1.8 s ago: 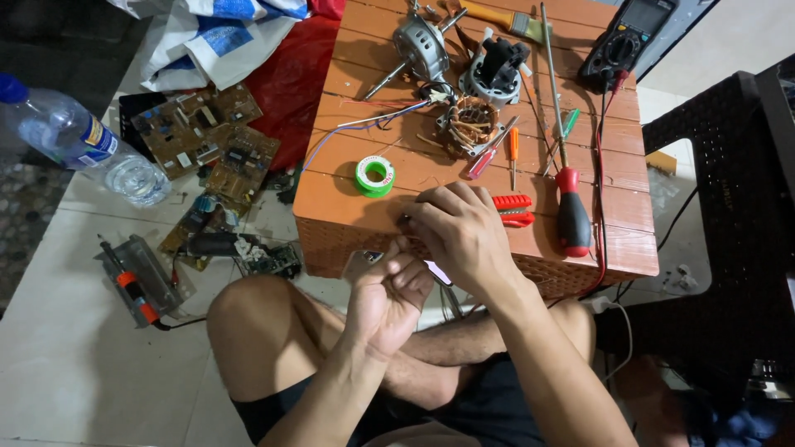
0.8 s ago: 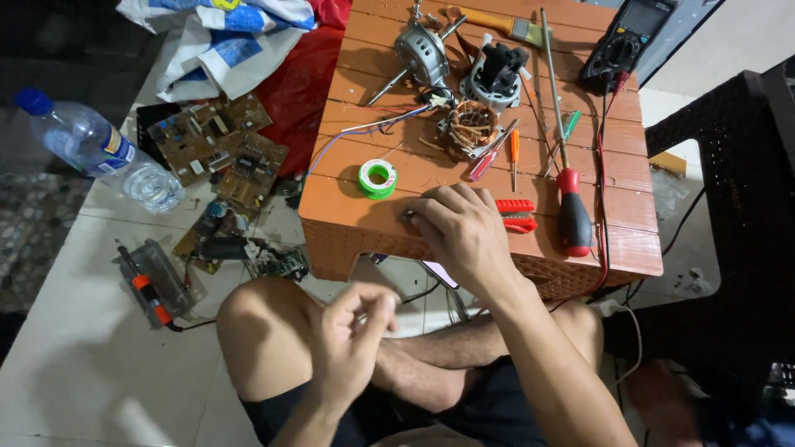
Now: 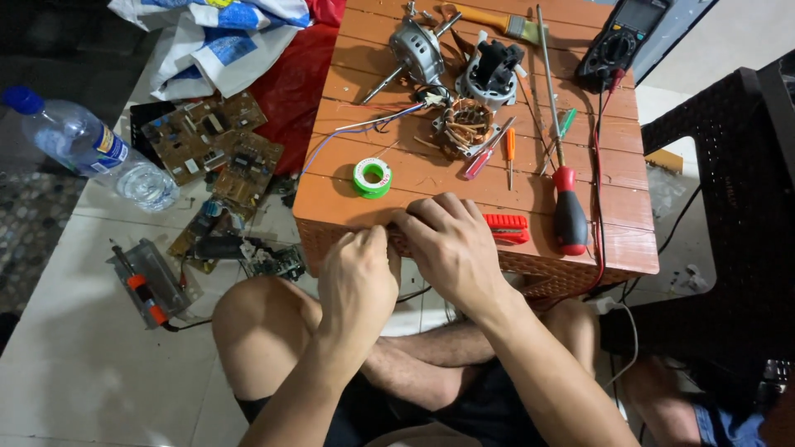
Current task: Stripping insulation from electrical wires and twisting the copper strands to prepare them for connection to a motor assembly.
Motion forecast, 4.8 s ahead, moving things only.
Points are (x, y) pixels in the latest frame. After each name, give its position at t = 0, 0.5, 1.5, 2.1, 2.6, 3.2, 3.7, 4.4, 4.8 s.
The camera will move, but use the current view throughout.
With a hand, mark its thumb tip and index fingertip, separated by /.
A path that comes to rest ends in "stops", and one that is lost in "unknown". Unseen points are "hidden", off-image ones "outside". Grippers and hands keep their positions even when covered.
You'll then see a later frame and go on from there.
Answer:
red utility knife: (467, 228) (468, 226) (459, 283) (468, 270) (459, 365) (470, 311) (471, 255) stops
short thin copper wire: hidden (383, 248) hidden hidden (405, 240) (400, 225) (400, 217) (397, 216) (390, 239)
left hand: (383, 246)/(383, 255) (379, 265)/(383, 275) (408, 280)/(411, 274) (419, 288)/(421, 278) (393, 248)/(393, 244) (389, 245)/(391, 242) (385, 236)/(391, 249) (385, 243)/(392, 252) (376, 258)/(388, 263)
right hand: (407, 224)/(398, 224) (406, 218)/(411, 224) (429, 244)/(429, 245) (455, 223)/(451, 223) (446, 308)/(443, 311) (452, 303)/(448, 280) (418, 238)/(412, 222) stops

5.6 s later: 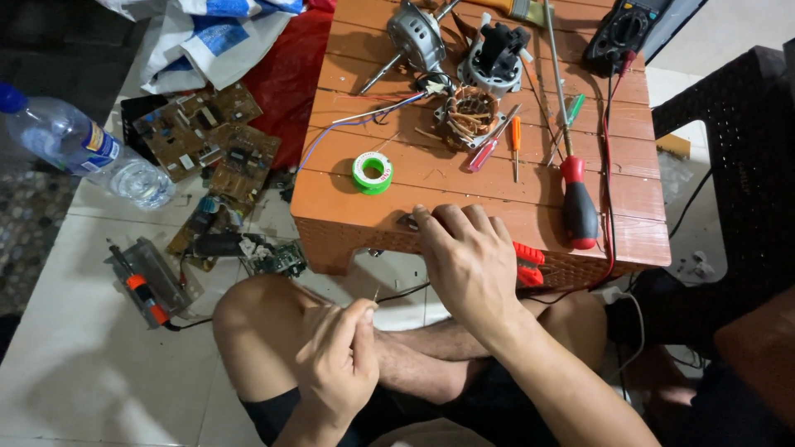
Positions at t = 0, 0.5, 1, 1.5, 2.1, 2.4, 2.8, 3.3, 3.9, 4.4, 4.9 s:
red utility knife: (482, 248) (493, 255) (489, 251) (490, 250) (481, 250) (474, 252) (480, 243) (483, 242) (484, 243) (487, 246) (506, 246)
short thin copper wire: (376, 296) (390, 232) (397, 222) (394, 225) (403, 224) (407, 222) (413, 210) (411, 213) (389, 245) (358, 258) hidden
left hand: (368, 315)/(373, 304) (385, 236)/(382, 237) (392, 228)/(390, 228) (384, 233)/(393, 239) (394, 233)/(404, 244) (390, 230)/(400, 252) (395, 231)/(397, 252) (393, 236)/(390, 248) (370, 280)/(378, 276) (343, 303)/(347, 298) (402, 232)/(399, 237)
right hand: (424, 233)/(420, 204) (439, 231)/(441, 212) (431, 228)/(435, 208) (441, 230)/(443, 206) (431, 232)/(426, 210) (420, 231)/(416, 214) (425, 229)/(416, 214) (423, 229)/(418, 213) (430, 236)/(421, 208) (433, 238)/(425, 208) (451, 225)/(449, 201)

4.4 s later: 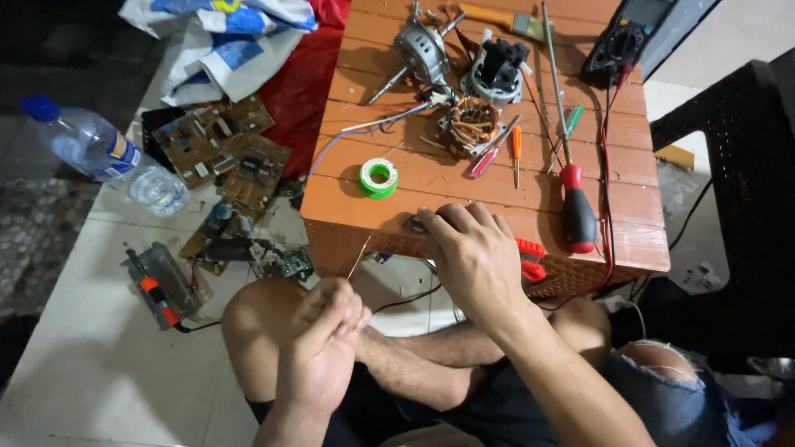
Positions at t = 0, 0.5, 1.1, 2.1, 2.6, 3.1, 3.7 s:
red utility knife: (483, 246) (501, 246) (487, 242) (489, 246) (499, 214) (563, 127) hidden
short thin copper wire: (358, 258) hidden hidden (363, 267) (369, 241) (426, 194) (502, 132)
left hand: (344, 302)/(347, 297) (400, 233)/(398, 238) (399, 234)/(400, 235) (383, 301)/(391, 290) (354, 317)/(348, 305) (438, 254)/(436, 247) (493, 156)/(494, 146)
right hand: (431, 239)/(422, 210) (448, 226)/(446, 203) (429, 229)/(422, 212) (432, 235)/(426, 209) (461, 207)/(461, 174) (547, 81)/(565, 75) (516, 111)/(499, 99)

